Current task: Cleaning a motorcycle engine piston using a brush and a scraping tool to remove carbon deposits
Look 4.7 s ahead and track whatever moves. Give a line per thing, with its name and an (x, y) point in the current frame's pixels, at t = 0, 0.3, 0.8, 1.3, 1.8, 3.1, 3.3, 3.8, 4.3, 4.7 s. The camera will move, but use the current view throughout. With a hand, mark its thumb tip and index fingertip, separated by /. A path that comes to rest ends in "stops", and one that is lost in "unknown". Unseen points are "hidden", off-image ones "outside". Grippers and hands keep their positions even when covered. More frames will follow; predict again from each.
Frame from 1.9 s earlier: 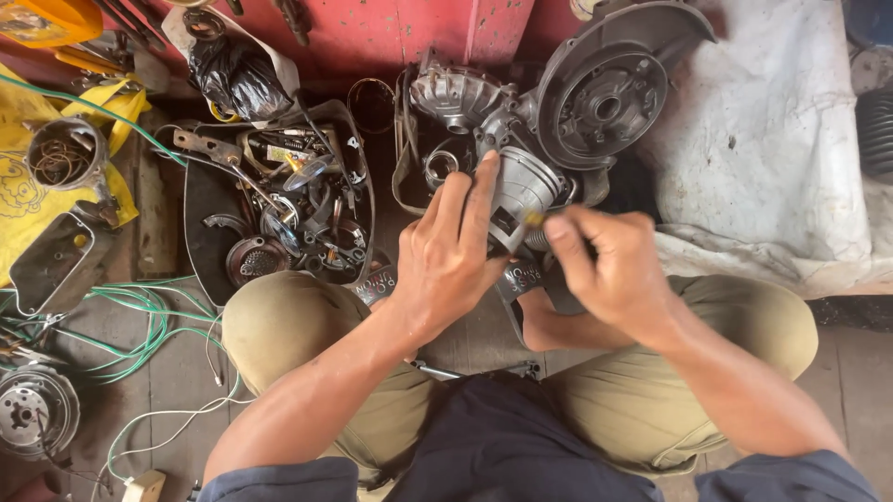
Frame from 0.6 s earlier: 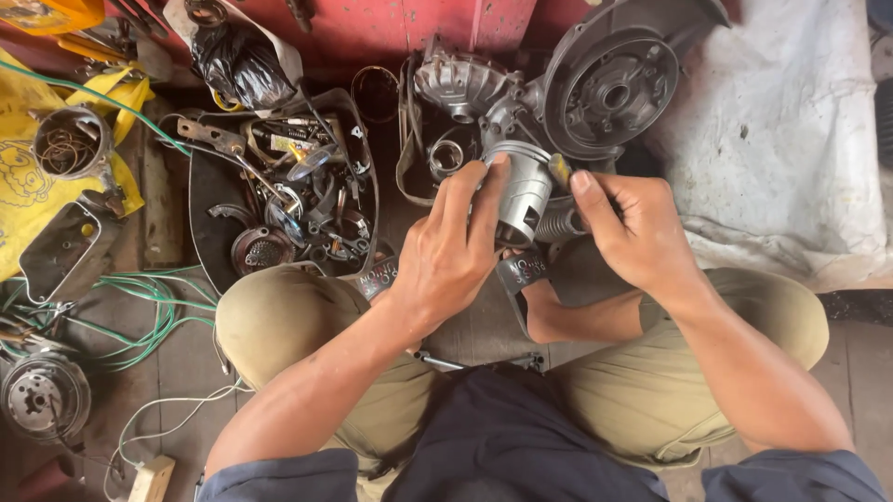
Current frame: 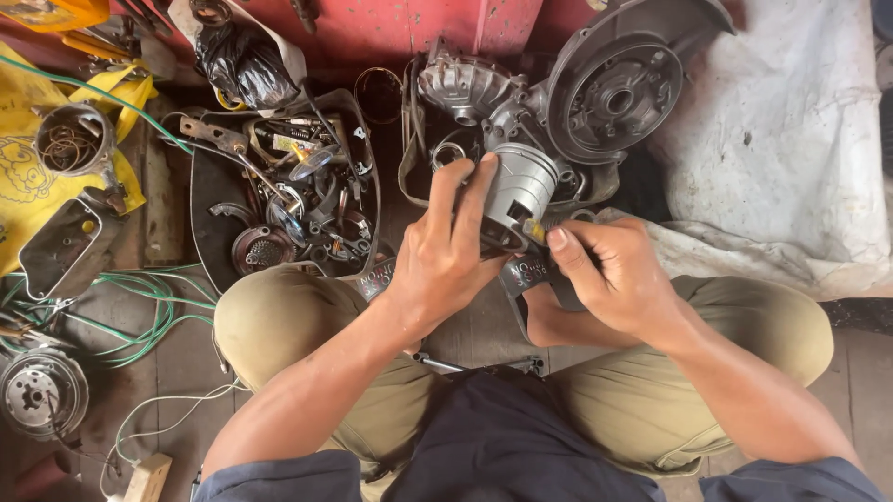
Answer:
silver engine piston: (513, 195) (510, 195) (515, 202) (523, 202) (535, 206) (533, 225) (520, 222) (517, 213) (500, 212) (473, 182)
small yellow and black wire brush: (550, 238) (553, 222) (565, 214) (577, 199) (592, 196) (574, 223) (567, 225) (566, 218) (561, 212) (535, 213)
left hand: (521, 222)/(488, 159) (509, 220)/(484, 160) (522, 227)/(490, 169) (528, 221)/(498, 167) (500, 215)/(534, 187) (498, 231)/(523, 209) (490, 236)/(508, 206) (499, 226)/(500, 192) (533, 242)/(487, 175) (481, 184)/(477, 200)
right hand: (555, 228)/(573, 282) (559, 221)/(574, 264) (569, 211)/(589, 255) (586, 203)/(594, 251) (608, 190)/(616, 245) (582, 210)/(598, 272) (578, 213)/(590, 272) (575, 214)/(580, 271) (568, 202)/(580, 260) (548, 211)/(566, 254)

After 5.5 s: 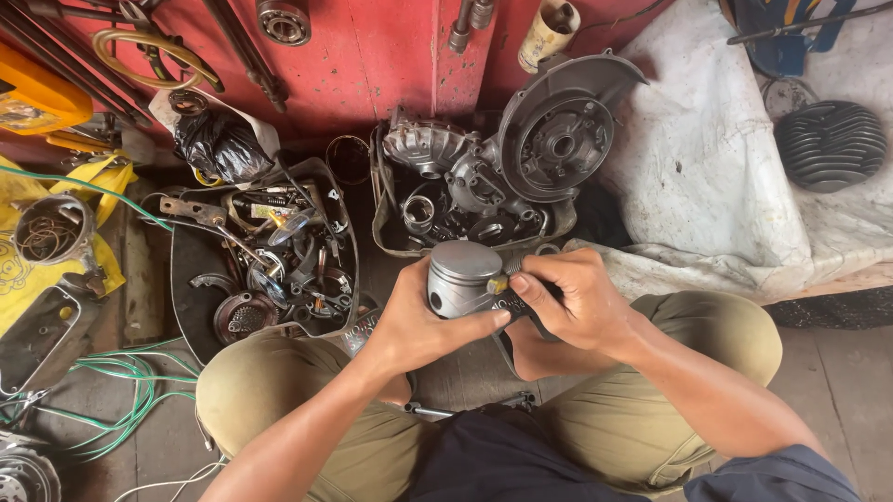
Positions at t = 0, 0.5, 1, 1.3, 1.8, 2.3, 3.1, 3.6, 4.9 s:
silver engine piston: (463, 279) (480, 284) (469, 276) (467, 277) (478, 292) (469, 273) (485, 277) (496, 276) (507, 268)
small yellow and black wire brush: (508, 284) (489, 297) (505, 271) (507, 267) (534, 237) (547, 253) (586, 274) (617, 285) (652, 316)
left hand: (508, 322)/(494, 274) (513, 320)/(483, 285) (514, 304)/(489, 278) (517, 306)/(490, 275) (512, 287)/(493, 302) (515, 295)/(461, 258) (537, 309)/(460, 240) (551, 331)/(473, 238) (552, 323)/(500, 242)
right hand: (514, 269)/(545, 307) (498, 283)/(537, 307) (512, 259)/(543, 292) (515, 259)/(544, 293) (547, 225)/(559, 276) (533, 267)/(557, 293) (549, 309)/(540, 303) (571, 338)/(558, 326) (555, 344)/(573, 316)

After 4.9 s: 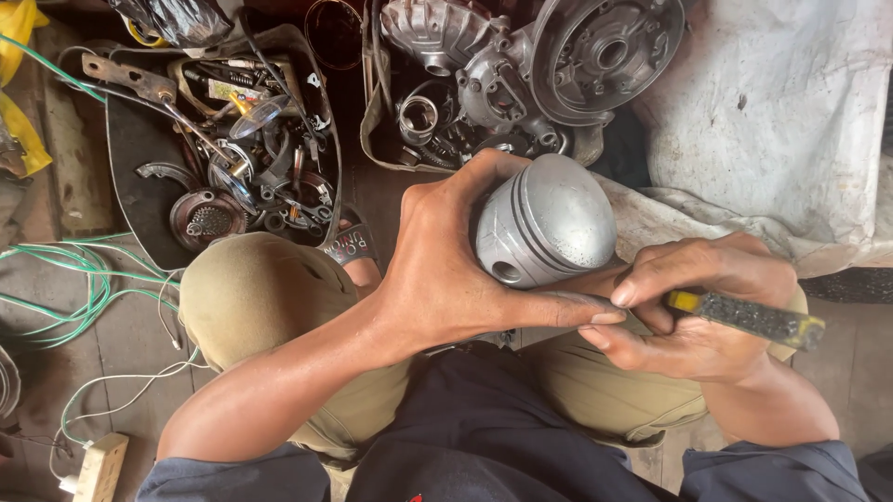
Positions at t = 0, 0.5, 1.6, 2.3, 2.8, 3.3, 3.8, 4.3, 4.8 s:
silver engine piston: (546, 223) (549, 226) (553, 229) (529, 224) (530, 230) (510, 252) (508, 266) (508, 275) (516, 282)
small yellow and black wire brush: (726, 311) (733, 338) (737, 308) (592, 229) (606, 214) (543, 295) (556, 273) (555, 268) (589, 246)
left hand: (598, 307)/(540, 184) (599, 321)/(543, 186) (603, 326)/(559, 189) (482, 150)/(514, 258) (518, 191)/(522, 255) (520, 281)/(525, 206) (519, 282)/(522, 221) (511, 284)/(524, 226) (537, 317)/(528, 233)
right hand: (582, 320)/(617, 294) (590, 338)/(616, 314) (609, 343)/(672, 264) (606, 230)/(606, 255) (617, 212)/(609, 240) (559, 279)/(577, 313) (568, 260)/(575, 303) (570, 265)/(584, 300) (599, 253)/(604, 274)

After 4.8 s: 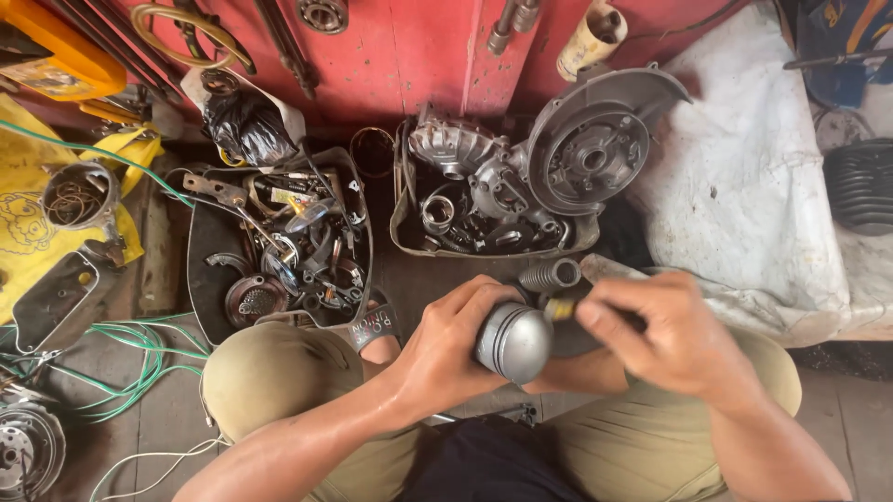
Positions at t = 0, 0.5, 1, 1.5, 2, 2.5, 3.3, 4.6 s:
silver engine piston: (513, 342) (506, 325) (506, 319) (499, 310) (498, 308) (497, 306) (506, 322) (503, 311)
small yellow and black wire brush: (569, 310) (551, 315) (546, 330) (531, 344) (530, 341) (533, 329) (527, 309) (538, 297)
left hand: (533, 372)/(520, 300) (522, 347)/(512, 291) (530, 345)/(511, 288) (533, 341)/(506, 284) (527, 340)/(510, 290) (524, 340)/(511, 295) (540, 371)/(532, 329) (544, 360)/(542, 328)
right hand: (576, 314)/(586, 334) (562, 315)/(589, 333) (554, 333)/(570, 346) (539, 343)/(567, 360) (538, 336)/(570, 355) (543, 329)/(561, 352) (538, 310)/(562, 323) (548, 299)/(593, 319)

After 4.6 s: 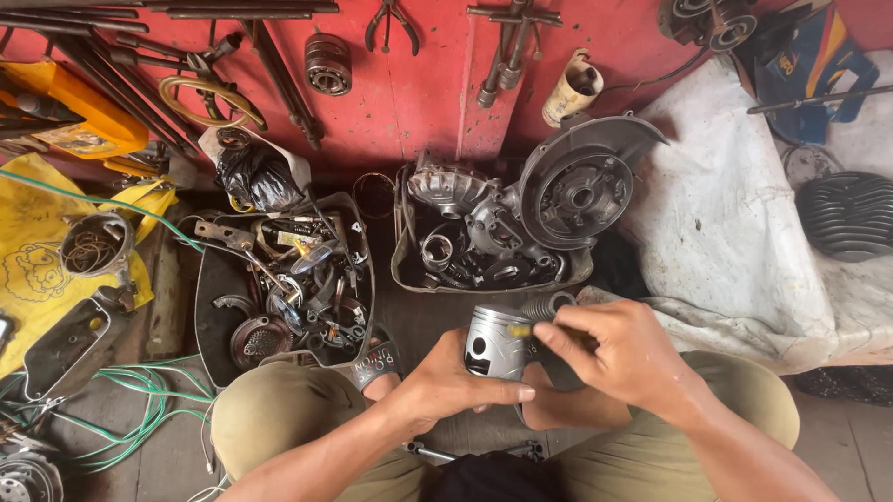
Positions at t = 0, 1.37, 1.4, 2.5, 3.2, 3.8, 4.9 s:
small yellow and black wire brush: (530, 330) (518, 357) (524, 340) (520, 350) (528, 333) (518, 352) (527, 334)
left hand: (538, 392)/(535, 361) (526, 385)/(525, 334) (526, 384)/(527, 328) (528, 383)/(525, 346) (527, 385)/(528, 324) (525, 381)/(518, 354) (525, 383)/(527, 331)
right hand: (539, 332)/(584, 350) (526, 352)/(563, 372) (530, 343)/(567, 365) (526, 350)/(558, 369) (533, 339)/(570, 362) (523, 352)/(555, 374) (532, 337)/(571, 360)

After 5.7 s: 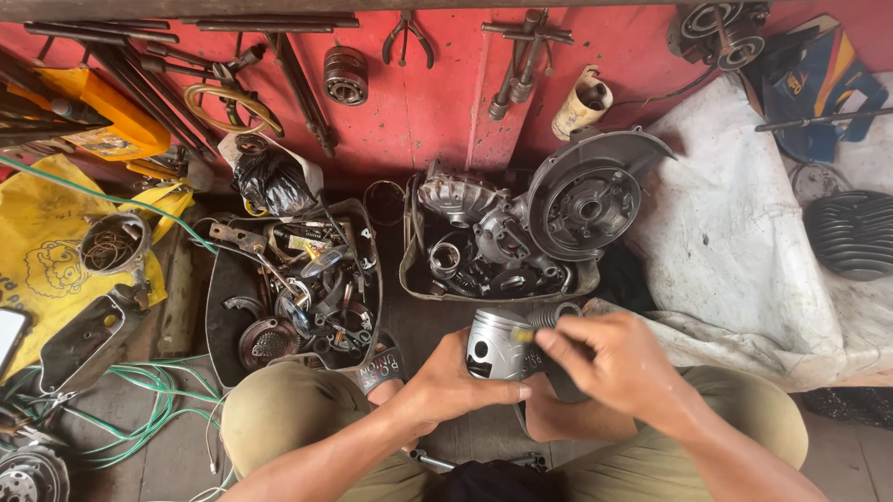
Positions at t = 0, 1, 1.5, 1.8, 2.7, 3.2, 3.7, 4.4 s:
silver engine piston: (498, 346) (503, 341) (505, 339) (504, 328) (499, 322) (494, 332) (488, 328) (496, 328)
small yellow and black wire brush: (533, 336) (534, 356) (537, 350) (545, 320) (535, 335) (516, 361) (508, 365) (537, 331)
left hand: (533, 387)/(532, 336) (486, 327)/(500, 352) (490, 328)/(490, 346) (492, 323)/(503, 333) (486, 310)/(485, 307) (477, 323)/(482, 318) (480, 323)/(482, 312) (484, 322)/(490, 317)
right hand: (538, 340)/(577, 365) (542, 356)/(579, 377) (542, 352)/(562, 366) (549, 327)/(570, 345) (541, 334)/(559, 353) (522, 351)/(547, 376) (511, 363)/(538, 388) (541, 333)/(565, 366)

